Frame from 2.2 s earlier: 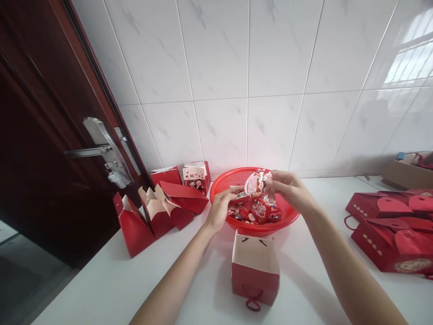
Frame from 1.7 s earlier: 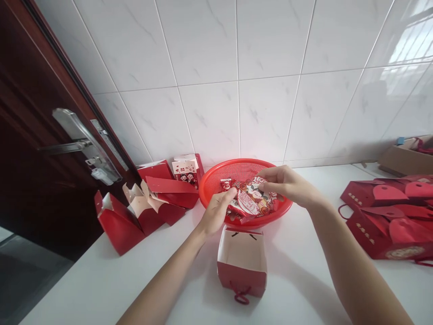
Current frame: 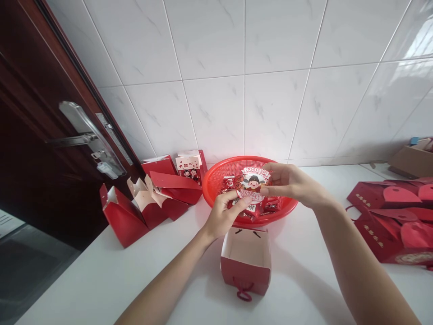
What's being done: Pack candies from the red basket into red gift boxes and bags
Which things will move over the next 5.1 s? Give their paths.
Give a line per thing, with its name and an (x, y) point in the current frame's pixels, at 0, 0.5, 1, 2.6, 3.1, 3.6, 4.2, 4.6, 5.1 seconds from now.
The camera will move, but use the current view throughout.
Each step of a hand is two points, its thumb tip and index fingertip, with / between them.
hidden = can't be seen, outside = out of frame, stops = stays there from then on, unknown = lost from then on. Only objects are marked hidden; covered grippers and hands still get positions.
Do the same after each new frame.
left hand: (251, 196)/(255, 205) (251, 195)/(254, 203) (249, 194)/(246, 209) unknown
right hand: (257, 190)/(254, 183) (256, 186)/(253, 180) (257, 187)/(254, 180) (256, 170)/(268, 175) (258, 171)/(265, 175) (261, 168)/(269, 178) (261, 171)/(266, 182) (262, 166)/(262, 180) (261, 167)/(259, 179)

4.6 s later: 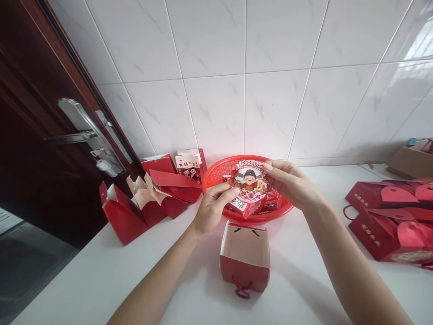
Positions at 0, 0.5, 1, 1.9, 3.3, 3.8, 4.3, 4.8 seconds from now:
round cartoon-printed candy packet: (250, 181) (251, 181) (251, 181) (251, 181) (258, 173) (259, 174) (254, 178) (254, 180)
red candy packets with white labels: (240, 205) (242, 206) (243, 206) (242, 206) (241, 201) (236, 188) (234, 191) (234, 192)
left hand: (239, 187)/(220, 203) (240, 190)/(221, 205) (242, 189)/(222, 205) (244, 189)/(222, 205) (238, 191)/(246, 194) (242, 190)/(241, 173) (247, 191)/(243, 178) (247, 190)/(247, 181)
right hand: (262, 165)/(261, 179) (261, 165)/(258, 178) (260, 165)/(258, 179) (260, 167)/(260, 180) (258, 171)/(254, 173) (259, 170)/(254, 172) (254, 176)/(252, 180) (253, 180)/(251, 180)

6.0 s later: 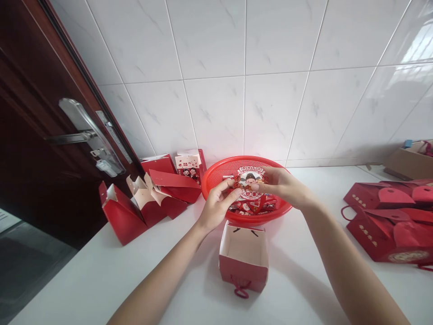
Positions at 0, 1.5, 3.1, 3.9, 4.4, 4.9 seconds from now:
small red gift box with cord handles: (244, 259) (244, 259) (247, 280) (246, 280) (246, 278) (248, 268)
round cartoon-printed candy packet: (250, 181) (240, 248) (236, 270) (236, 270) hidden hidden
red candy packets with white labels: (230, 192) (220, 184) (251, 261) (251, 264) (245, 270) (245, 270)
left hand: (244, 189)/(245, 186) (218, 181)/(221, 176) (239, 302)/(240, 252) (236, 304)/(236, 254) (236, 303)/(236, 253) (242, 296)/(235, 250)
right hand: (250, 187)/(250, 186) (253, 240)/(240, 251) (258, 252)/(253, 252) (255, 251)/(247, 259) (254, 240)/(242, 258) (269, 219)/(261, 217)

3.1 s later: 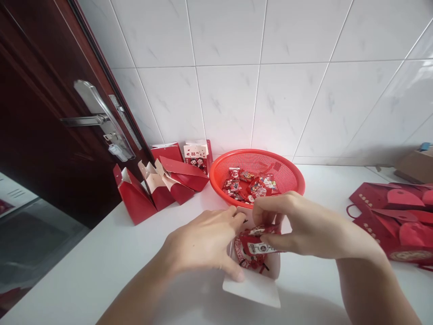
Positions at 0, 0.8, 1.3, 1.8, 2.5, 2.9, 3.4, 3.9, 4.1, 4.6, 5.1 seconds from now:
small red gift box with cord handles: (253, 262) (252, 261) (252, 260) (255, 251) (255, 255) (259, 270) (256, 263) (259, 263) (259, 264) (264, 264) (283, 258)
red candy packets with white labels: (258, 245) (257, 249) (252, 253) (252, 253) hidden hidden hidden hidden hidden hidden hidden
left hand: (245, 280)/(247, 238) (243, 281)/(243, 239) (243, 280)/(243, 238) (249, 275)/(241, 236) (250, 244)/(253, 222) (243, 270)/(242, 230) (238, 242)/(242, 229) (259, 244)/(258, 221) (257, 238)/(258, 215) (255, 240)/(258, 218) (270, 238)/(266, 221)
right hand: (266, 237)/(262, 236) (263, 237)/(255, 243) (261, 227)/(249, 243) (281, 207)/(272, 205) (289, 237)/(287, 235) (292, 241)/(287, 237) (290, 236)/(276, 224) (278, 250)/(266, 231) (272, 251)/(259, 231) (269, 254)/(259, 232) (290, 259)/(283, 235)

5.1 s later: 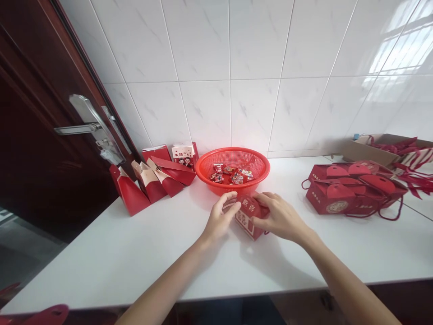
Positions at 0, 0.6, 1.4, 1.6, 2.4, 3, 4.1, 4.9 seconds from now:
small red gift box with cord handles: (250, 218) (282, 176) (299, 178) (303, 178) stops
red gift bag with oblong window: (130, 193) (130, 193) (130, 193) (130, 193) (130, 193) (130, 193) (111, 199) (218, 216)
left hand: (239, 203)/(238, 195) (236, 221)/(236, 217) (238, 223)/(238, 220) (237, 222)/(237, 219) (179, 192)/(180, 191) (179, 193)/(180, 191) (75, 182)/(77, 186) (209, 183)/(214, 188)
right hand: (254, 217)/(251, 203) (284, 173)/(282, 167) unknown

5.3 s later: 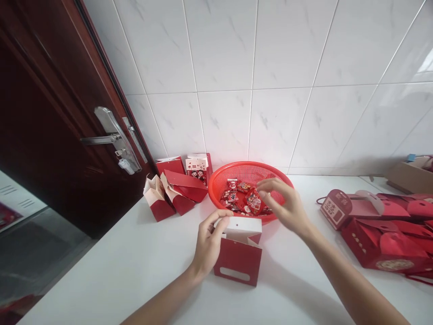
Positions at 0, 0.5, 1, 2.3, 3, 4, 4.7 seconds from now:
red patterned candy packet: (254, 202) (254, 199) (250, 191) (260, 182) stops
small red and gold wrapped candy: hidden (243, 183) (243, 183) (243, 183) (243, 183) (246, 185) (246, 199)
left hand: (228, 217)/(232, 219) (230, 208)/(239, 201) (242, 181)/(243, 176) (249, 202)/(251, 202) (242, 220)/(242, 219) (242, 192)/(245, 193) (243, 210)/(243, 207)
right hand: (261, 191)/(258, 197) (257, 196)/(258, 195) (259, 192)/(251, 186) (259, 176)/(265, 182) (262, 178)/(267, 183) stops

